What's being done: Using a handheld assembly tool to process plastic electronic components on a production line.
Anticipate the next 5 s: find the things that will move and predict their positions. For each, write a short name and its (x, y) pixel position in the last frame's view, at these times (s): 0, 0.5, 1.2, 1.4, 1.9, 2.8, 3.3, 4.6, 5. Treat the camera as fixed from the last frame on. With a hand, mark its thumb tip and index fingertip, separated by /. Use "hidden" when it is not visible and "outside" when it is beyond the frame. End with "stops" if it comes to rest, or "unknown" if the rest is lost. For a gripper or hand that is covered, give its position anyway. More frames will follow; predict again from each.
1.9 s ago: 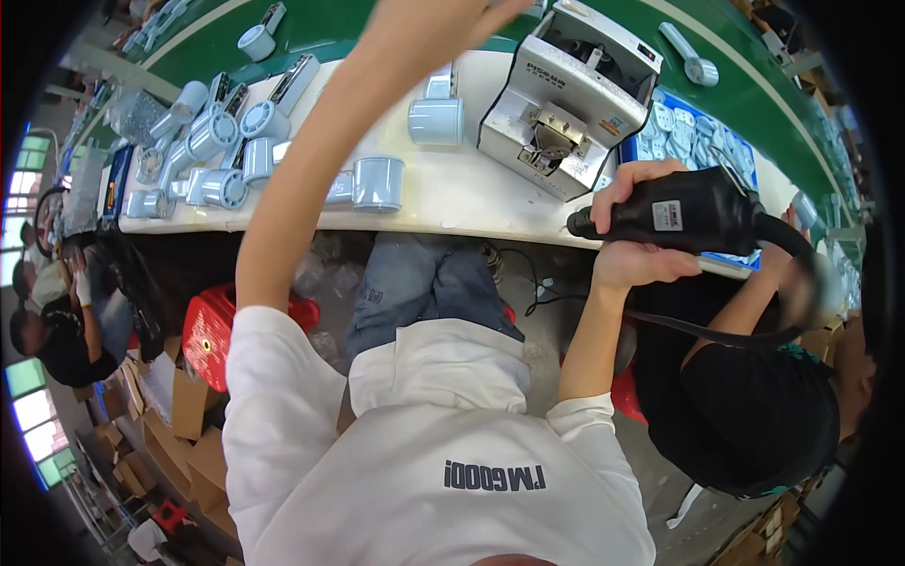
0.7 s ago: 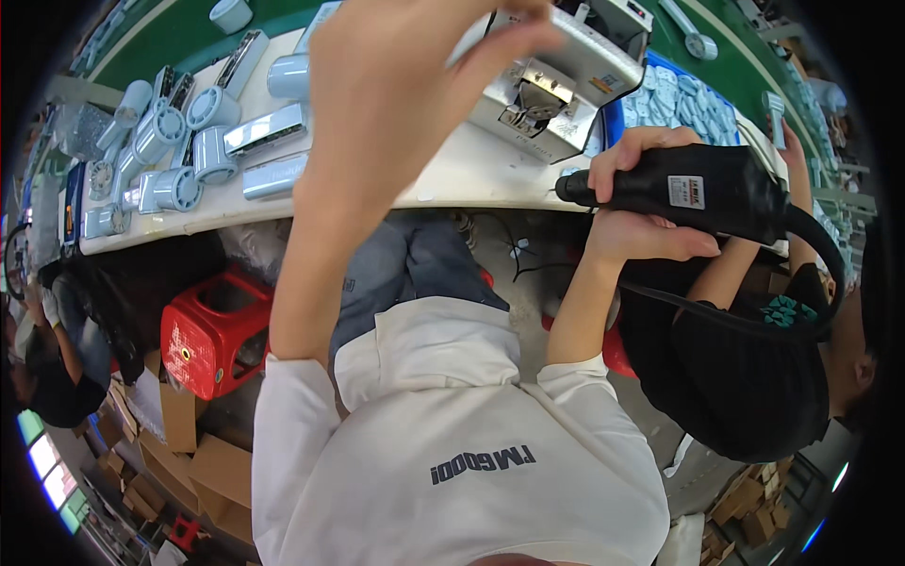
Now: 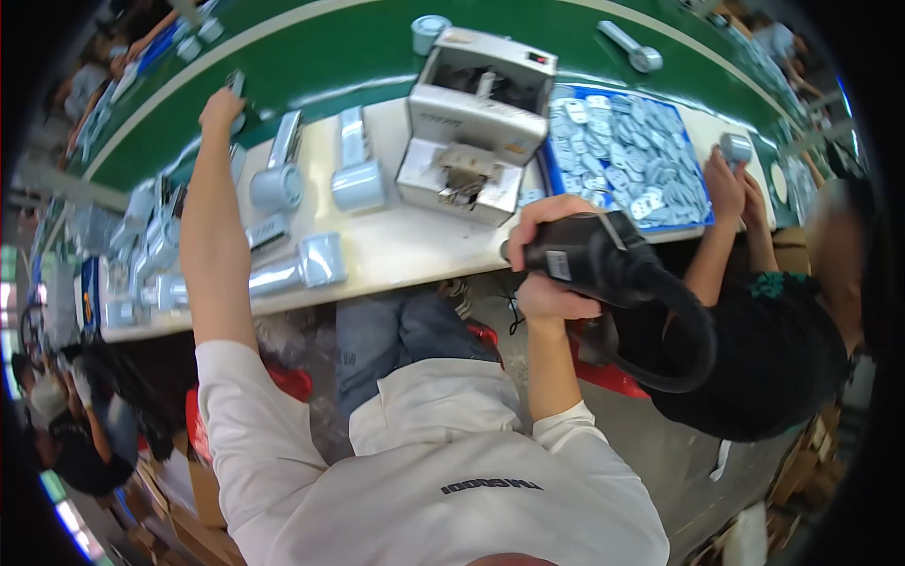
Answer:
black electric screwdriver: (583, 256) (667, 142) (632, 140) (670, 165) (413, 235) (610, 89) (548, 93) (242, 183) (570, 92)
light blue handheld fan: (235, 102) (189, 37) (361, 245) (365, 257) (392, 293) (387, 268) (389, 259) hidden (390, 247)
small light blue end cap: hidden hidden hidden hidden (412, 287) (374, 259) (381, 249) hidden (389, 231)
left hand: (233, 97)/(219, 95) (196, 21)/(167, 7) (383, 256)/(326, 199) (397, 260)/(341, 187) (410, 351)/(378, 202) (395, 285)/(383, 237) (401, 269)/(389, 227) unknown
right hand: (600, 323)/(544, 201) (646, 170)/(657, 167) (625, 173)/(640, 155) (619, 182)/(627, 160) (422, 315)/(411, 214) (742, 133)/(565, 19) (600, 171)/(492, 36) unknown

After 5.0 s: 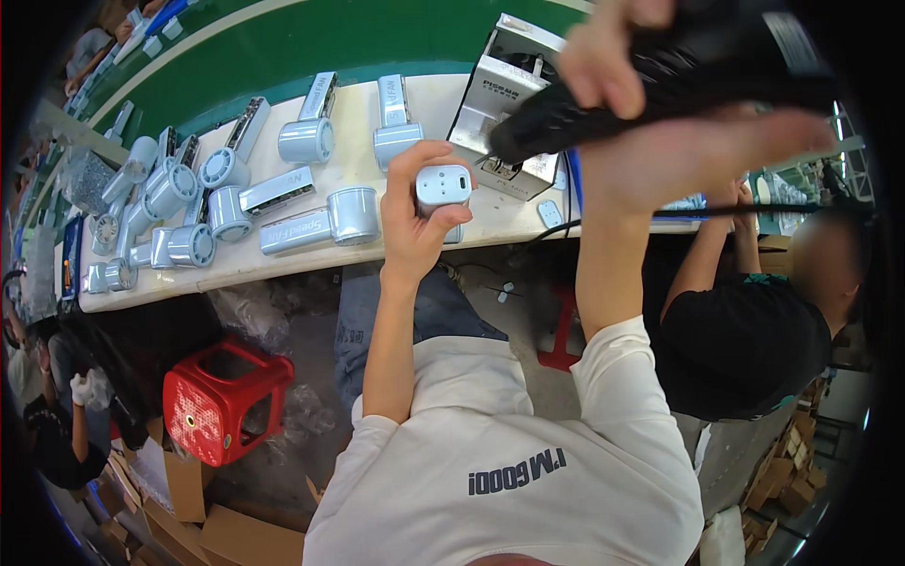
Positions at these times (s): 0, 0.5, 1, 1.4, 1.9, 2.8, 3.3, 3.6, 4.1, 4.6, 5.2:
black electric screwdriver: (672, 74) (611, 54) (678, 63) (530, 36) (564, 30) (514, 42) (678, 211) (637, 202) (641, 194) (622, 200) (627, 196)
light blue handheld fan: (444, 200) (445, 206) (444, 201) (445, 203) (447, 204) (444, 205) (401, 108) (389, 14) (486, 6) stops
small light blue end cap: (444, 184) (443, 192) (443, 187) (444, 187) (446, 190) (442, 191) (393, 63) outside hidden hidden hidden
left hand: (473, 205)/(449, 164) (476, 212)/(454, 172) (473, 205)/(452, 169) (477, 203)/(454, 169) (477, 208)/(452, 171) (476, 200)/(443, 171) (438, 72)/(403, 45) outside (453, 191)/(466, 155) (401, 355)/(401, 340) (461, 339)/(462, 333)
right hand: (807, 138)/outside (688, 141)/(633, 30) (809, 135)/outside unknown

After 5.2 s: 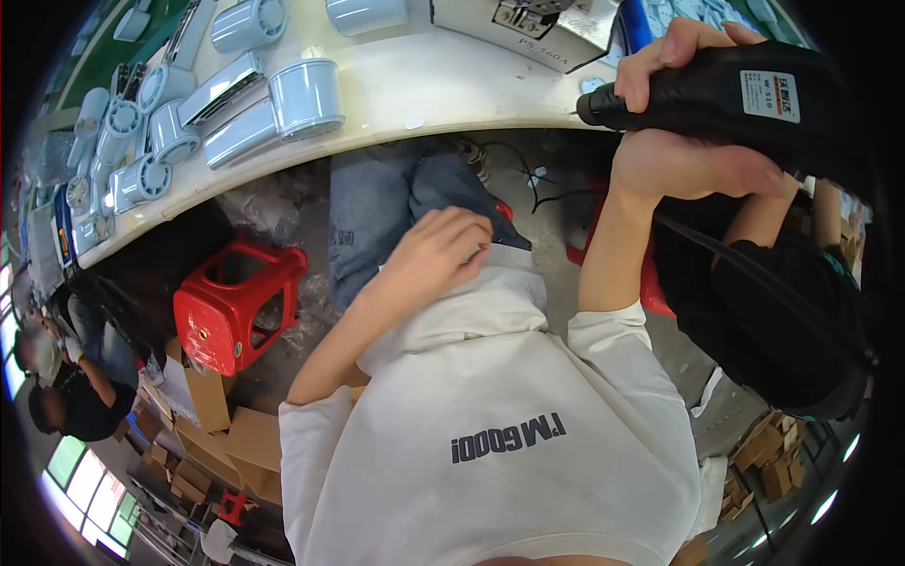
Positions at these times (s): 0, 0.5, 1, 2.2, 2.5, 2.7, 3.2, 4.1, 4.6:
black electric screwdriver: (735, 102) (757, 119) (759, 116) (750, 99) (747, 108) (749, 114) (770, 121) (681, 4) (683, 11)
light blue handheld fan: (134, 20) (134, 20) (134, 20) (134, 20) (134, 20) outside hidden (473, 85) (484, 87)
left hand: (469, 244)/(471, 238) (492, 249)/(495, 241) (463, 229)/(486, 224) unknown
right hand: (781, 245)/(718, 22) (796, 251)/(744, 43) (791, 247)/(749, 48) (793, 178)/(727, 36) (786, 184)/(728, 45) (789, 190)/(733, 58) (791, 142)/(752, 66) (675, 53)/(677, 30) (675, 58)/(681, 33)

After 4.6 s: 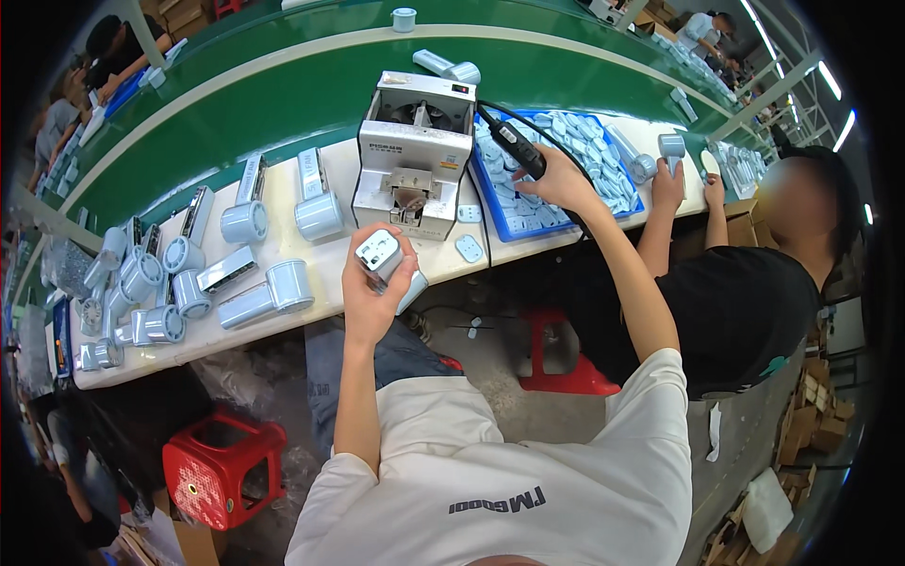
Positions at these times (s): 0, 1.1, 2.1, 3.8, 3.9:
black electric screwdriver: (518, 149) (443, 211) (546, 100) (369, 84) (366, 83)
light blue handheld fan: (389, 266) (408, 305) (331, 275) (368, 253) (366, 253)
small light blue end cap: hidden (427, 282) (325, 262) (374, 237) (373, 237)
left hand: (413, 261)/(394, 233) (435, 335)/(420, 279) (349, 263)/(330, 240) (391, 250)/(376, 219) (391, 249)/(375, 219)
right hand: (520, 190)/(523, 166) (434, 301)/(426, 261) (628, 86)/(503, 48) outside outside

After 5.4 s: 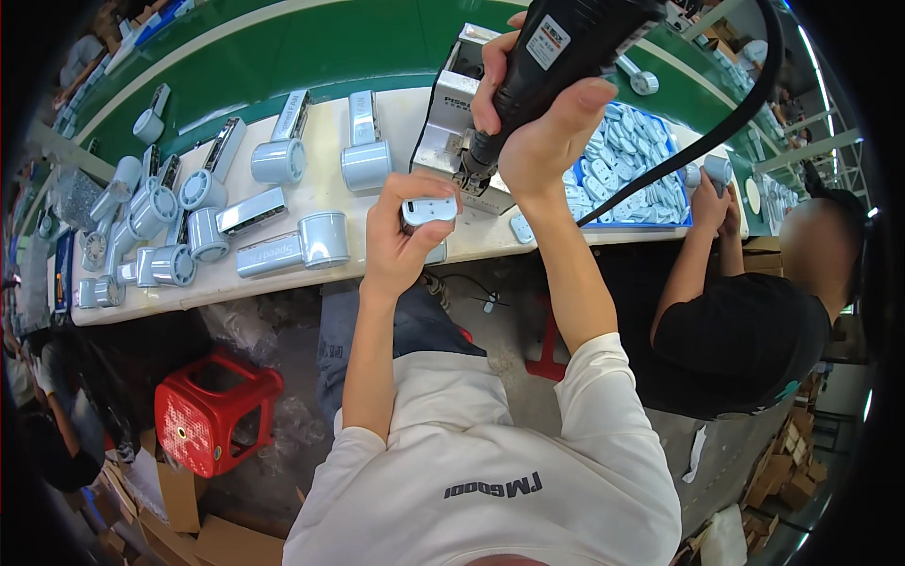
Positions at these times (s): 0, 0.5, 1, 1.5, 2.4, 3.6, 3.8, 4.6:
black electric screwdriver: (549, 59) (651, 64) (543, 58) (545, 62) (581, 176) (593, 191) (596, 174) (607, 128)
light blue handheld fan: (430, 224) (432, 224) (434, 221) (433, 226) (384, 80) (421, 36) stops
light blue handheld fan: (153, 116) (153, 116) (153, 116) (153, 116) (153, 116) (218, 35) (177, 74) (459, 234)
small light blue end cap: (428, 211) (431, 213) (434, 209) (433, 216) (390, 58) hidden hidden hidden
left hand: (450, 224)/(441, 190) (455, 236)/(444, 195) (460, 232)/(444, 187) (462, 239)/(442, 195) (423, 53)/(404, 37) (207, 44)/(210, 33) (155, 94)/(165, 68) (486, 247)/(463, 192)
right hand: (626, 102)/(510, 22) (807, 124)/outside unknown

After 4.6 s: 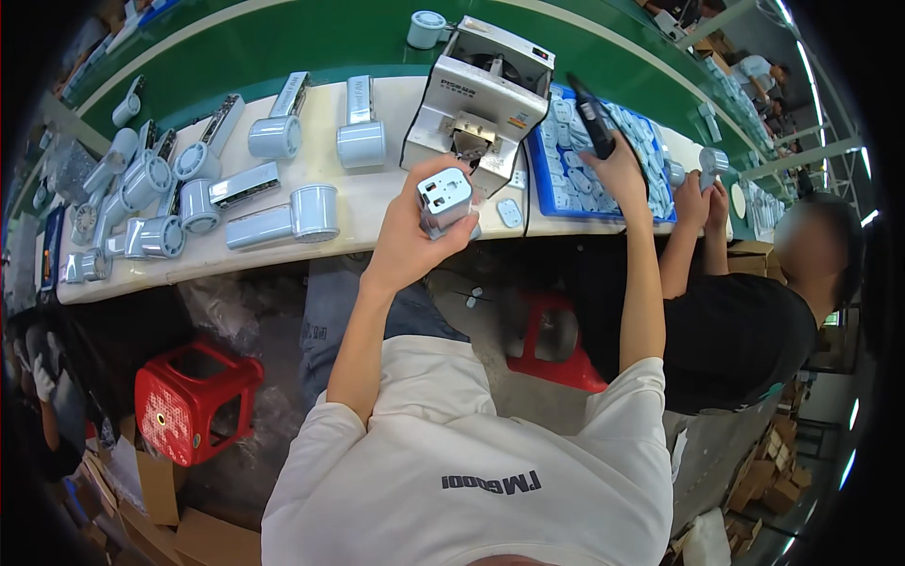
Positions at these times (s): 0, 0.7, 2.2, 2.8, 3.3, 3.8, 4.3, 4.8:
black electric screwdriver: (594, 123) (480, 137) (537, 33) (480, 17) (453, 27) (570, 41) (523, 36) (569, 33)
light blue handheld fan: (448, 205) (387, 219) (413, 177) (412, 184) stops
small light blue end cap: hidden (443, 205) (419, 170) (422, 175) stops
left hand: (473, 223)/(453, 170) (452, 243)/(421, 173) (432, 179)/(428, 156) (437, 187)/(426, 155) (440, 190)/(428, 159) stops
right hand: (579, 154)/(600, 145) (429, 221)/(448, 173) (649, 122)/(511, 14) unknown

